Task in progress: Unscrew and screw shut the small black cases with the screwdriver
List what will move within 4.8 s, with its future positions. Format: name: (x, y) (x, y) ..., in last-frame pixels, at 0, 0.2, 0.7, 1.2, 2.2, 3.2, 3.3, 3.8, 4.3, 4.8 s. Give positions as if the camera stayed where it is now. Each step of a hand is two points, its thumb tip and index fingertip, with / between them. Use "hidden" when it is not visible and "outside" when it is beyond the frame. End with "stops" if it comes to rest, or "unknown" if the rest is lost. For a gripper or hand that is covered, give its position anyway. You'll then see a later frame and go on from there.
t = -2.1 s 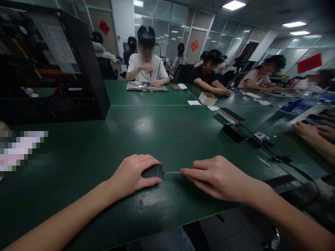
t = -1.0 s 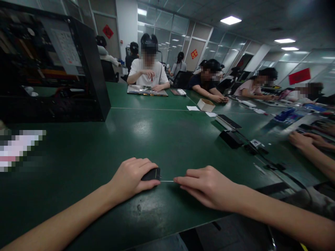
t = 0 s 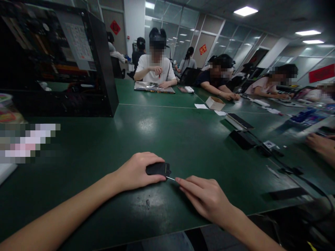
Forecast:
orange and black screwdriver: (176, 181) (174, 181) (185, 183) (182, 182) (176, 171) (180, 162) (179, 162) (179, 165) (178, 156) (171, 158)
small black case with green circuit board: (157, 171) (156, 170) (157, 170) (157, 167) (157, 165) (155, 169) (154, 169) (155, 168) (154, 170) (151, 165)
flat black case lid: (156, 169) (155, 168) (156, 168) (157, 165) (156, 164) (155, 167) (154, 167) (155, 165) (154, 166) (152, 160)
left hand: (165, 179)/(166, 164) (164, 177)/(165, 163) (164, 177)/(166, 163) (166, 172)/(165, 161) (165, 169)/(164, 157) (163, 175)/(165, 162) (163, 174)/(165, 160) (162, 173)/(163, 159) (163, 176)/(165, 162) (155, 169)/(153, 155)
right hand: (185, 189)/(175, 180) (183, 189)/(174, 180) (192, 194)/(182, 185) (198, 199)/(181, 183) (184, 184)/(174, 171) (180, 166)/(176, 164) (181, 166)/(178, 163) (180, 168)/(178, 168) (177, 161)/(173, 157) (169, 162)/(166, 160)

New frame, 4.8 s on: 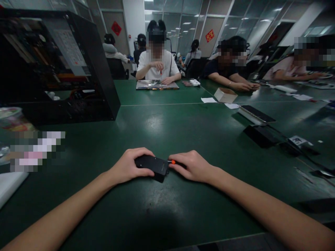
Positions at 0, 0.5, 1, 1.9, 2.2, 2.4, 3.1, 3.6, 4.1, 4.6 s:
orange and black screwdriver: (173, 162) (176, 162) (169, 162) (172, 153) (171, 154) (170, 154) (173, 155) stops
small black case with green circuit board: (152, 169) (154, 171) (156, 172) (155, 169) (155, 169) (155, 169) (153, 169) (250, 157) (294, 164) (290, 164)
flat black case lid: (152, 165) (153, 167) (156, 167) (142, 150) (141, 151) (141, 153) (141, 154) (138, 158) (138, 154) (160, 171)
left hand: (155, 174)/(154, 159) (157, 180)/(156, 162) (159, 176)/(159, 162) (140, 142)/(138, 154) (142, 143)/(137, 155) (142, 145)/(142, 149) (140, 153)/(137, 151) (133, 157)/(130, 155) (135, 150)/(135, 151) (148, 165)/(153, 163)
right hand: (171, 167)/(168, 163) (174, 166)/(173, 162) (171, 164)/(165, 158) (174, 157)/(169, 152) (174, 155)/(169, 152) (173, 156)/(167, 152) (152, 181)/(150, 160) (248, 162)/(251, 148) (285, 163)/(293, 160) (188, 162)/(175, 159)

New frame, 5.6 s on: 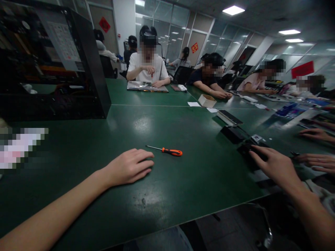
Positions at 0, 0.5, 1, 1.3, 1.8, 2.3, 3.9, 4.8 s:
small black case with green circuit board: (233, 135) (233, 135) (233, 135) (233, 135) (233, 135) (233, 135) (233, 135) (179, 142)
flat black case lid: (235, 132) (235, 132) (235, 132) (235, 132) (235, 132) (235, 132) (235, 132) (179, 138)
left hand: (149, 169)/(153, 165) (149, 169)/(152, 166) (149, 169)/(152, 166) (149, 168)/(152, 166) (149, 169)/(151, 167) (149, 169)/(151, 167) (148, 170)/(148, 170) (146, 161)/(151, 146)
right hand: (251, 152)/(251, 147) (252, 150)/(249, 147) (252, 149)/(249, 145) (251, 149)/(249, 146) (250, 148)/(247, 146) (246, 151)/(244, 143) (239, 139)/(240, 140) (179, 147)/(179, 140)

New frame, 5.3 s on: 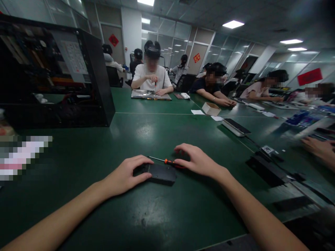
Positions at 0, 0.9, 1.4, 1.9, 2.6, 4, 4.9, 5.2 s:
orange and black screwdriver: (168, 162) (158, 161) (174, 148) (166, 149) (163, 149) (168, 156) (159, 149) (157, 148)
small black case with green circuit board: (161, 175) (157, 178) (151, 170) stops
flat black case lid: (161, 172) (157, 176) (151, 168) stops
left hand: (150, 174)/(155, 165) (156, 191)/(156, 159) (156, 182)/(151, 152) (156, 180)/(151, 151) (156, 182)/(152, 152) (154, 179)/(151, 152) stops
right hand: (173, 163)/(172, 155) (160, 170)/(162, 164) (179, 149)/(180, 149) (163, 144)/(163, 136) (159, 146)/(158, 146) (167, 156)/(153, 153) (157, 146)/(155, 145) (156, 146)/(154, 145)

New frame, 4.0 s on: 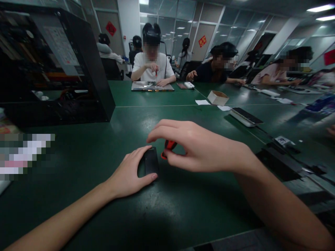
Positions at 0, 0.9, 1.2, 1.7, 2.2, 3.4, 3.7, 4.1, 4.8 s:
orange and black screwdriver: (166, 152) (156, 145) (156, 144) (154, 146) (155, 145) (161, 150) (178, 158) (170, 161) (167, 160)
small black case with green circuit board: (151, 163) (152, 164) (152, 165) (151, 166) (151, 165) (149, 165) (147, 170) (142, 169) (142, 169)
flat black case lid: (151, 161) (152, 162) (152, 162) (151, 164) (151, 163) (149, 163) (147, 168) (142, 167) (142, 167)
left hand: (155, 174)/(152, 147) (156, 174)/(152, 146) (157, 174)/(153, 147) (156, 174)/(152, 147) (155, 175)/(152, 148) (154, 178)/(149, 147) (153, 184)/(154, 163) (154, 181)/(151, 164) (154, 177)/(151, 164)
right hand: (166, 152)/(150, 150) (155, 141)/(153, 141) (153, 141)/(151, 140) (154, 143)/(149, 142) (154, 144)/(148, 143) (165, 151)/(165, 150) (181, 161)/(183, 163) (174, 163)/(176, 165) (171, 162)/(170, 163)

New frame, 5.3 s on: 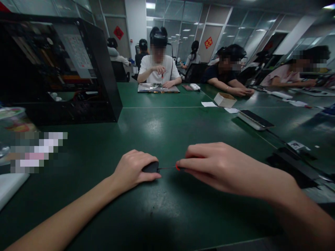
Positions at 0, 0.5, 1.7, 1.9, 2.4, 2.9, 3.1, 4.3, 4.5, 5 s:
orange and black screwdriver: (178, 167) (178, 167) (175, 163) (174, 163) (176, 164) (174, 168) (174, 168) (182, 166) (183, 153) (178, 154)
small black case with green circuit board: (148, 168) (147, 165) (152, 157) (152, 156) (153, 159) (157, 161) (157, 162) (158, 165) stops
flat black case lid: (148, 166) (147, 163) (151, 154) (151, 154) (152, 156) (156, 158) (156, 158) (154, 156) (148, 146) (146, 154)
left hand: (162, 176)/(157, 163) (160, 170)/(155, 160) (155, 160)/(155, 148) (155, 160)/(154, 148) (156, 164)/(155, 152) (159, 167)/(158, 153) (159, 167)/(159, 153) (157, 162)/(157, 151) (147, 147)/(150, 155) (145, 150)/(145, 152)
right hand: (189, 170)/(178, 170) (183, 173)/(176, 168) (174, 168)/(171, 164) (173, 169)/(170, 165) (176, 169)/(173, 166) (174, 173)/(171, 169) (172, 173)/(171, 171) (179, 170)/(182, 166) (181, 157)/(181, 156) (179, 156)/(178, 155)

